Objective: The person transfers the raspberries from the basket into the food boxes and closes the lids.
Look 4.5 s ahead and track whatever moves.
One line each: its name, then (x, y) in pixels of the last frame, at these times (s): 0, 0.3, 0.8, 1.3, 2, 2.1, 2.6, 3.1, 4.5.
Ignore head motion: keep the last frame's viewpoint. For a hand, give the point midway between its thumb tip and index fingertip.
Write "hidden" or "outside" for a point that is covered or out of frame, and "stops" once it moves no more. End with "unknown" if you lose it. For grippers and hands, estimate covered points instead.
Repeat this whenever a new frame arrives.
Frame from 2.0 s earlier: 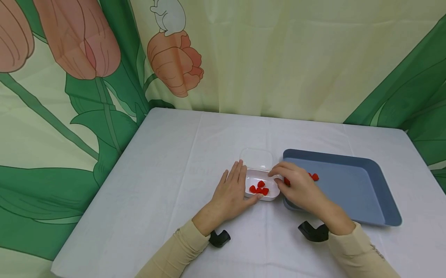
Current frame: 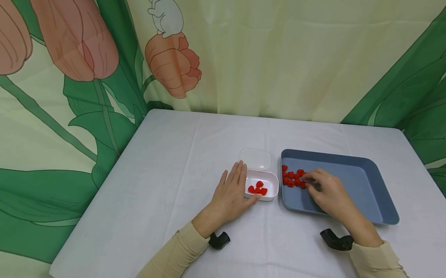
red raspberry: (303, 185) (303, 185) (302, 185) (303, 183) (303, 183) (303, 183) (302, 181) (298, 177) (270, 177)
right hand: (307, 184) (307, 185) (306, 185) (304, 184) (305, 184) (305, 184) (303, 183) (296, 181) (269, 181)

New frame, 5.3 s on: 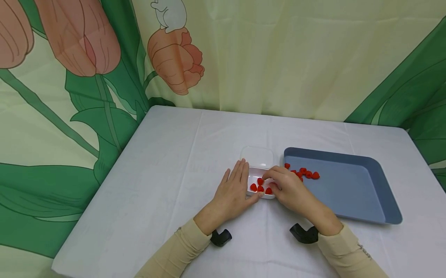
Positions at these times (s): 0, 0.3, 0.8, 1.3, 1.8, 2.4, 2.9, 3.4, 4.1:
right hand: (268, 184) (269, 183) (281, 176) (297, 174) (307, 173) (312, 174) (314, 176) (317, 176) (319, 176)

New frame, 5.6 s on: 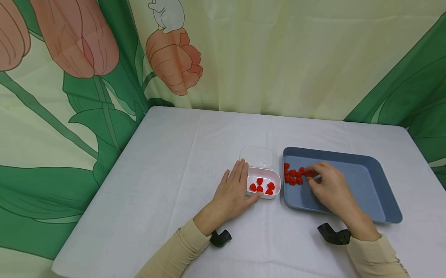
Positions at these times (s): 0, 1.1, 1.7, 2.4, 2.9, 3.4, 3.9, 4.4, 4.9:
red raspberry: (311, 173) (291, 174) (279, 175) (271, 176) (267, 180) stops
right hand: (311, 177) (289, 177) (278, 179) (270, 180) (267, 181) (270, 178) (278, 175) (288, 173) (299, 172)

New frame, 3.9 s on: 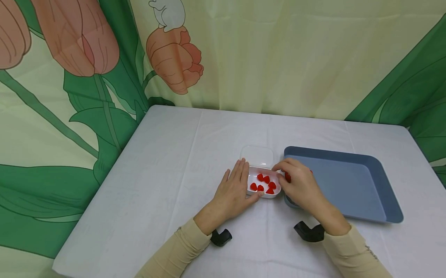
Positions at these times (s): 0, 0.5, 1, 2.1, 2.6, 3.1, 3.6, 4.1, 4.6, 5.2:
right hand: (279, 175) (289, 172) (300, 172) (312, 172) (311, 173) (310, 170) stops

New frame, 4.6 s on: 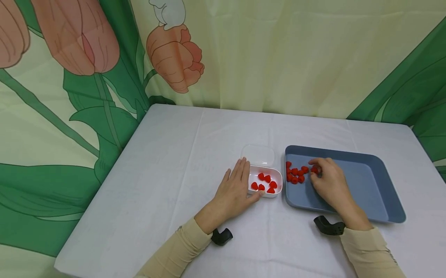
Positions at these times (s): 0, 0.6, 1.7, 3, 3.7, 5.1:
red raspberry: (314, 169) (311, 168) (297, 170) (270, 175) (264, 179) (263, 183)
right hand: (314, 169) (311, 170) (295, 172) (268, 179) (263, 181) (289, 172)

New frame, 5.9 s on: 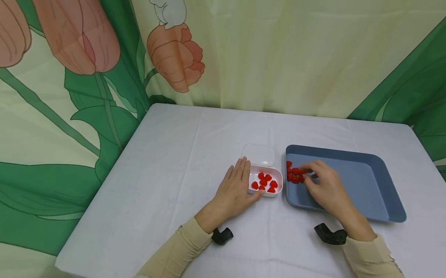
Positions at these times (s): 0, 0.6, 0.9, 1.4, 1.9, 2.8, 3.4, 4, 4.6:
red raspberry: (302, 179) (302, 179) (302, 179) (303, 177) (303, 177) (305, 175) (298, 173) (288, 173) (276, 177)
right hand: (305, 175) (307, 177) (305, 179) (302, 180) (302, 181) (303, 179) (296, 177) (285, 177) (275, 180)

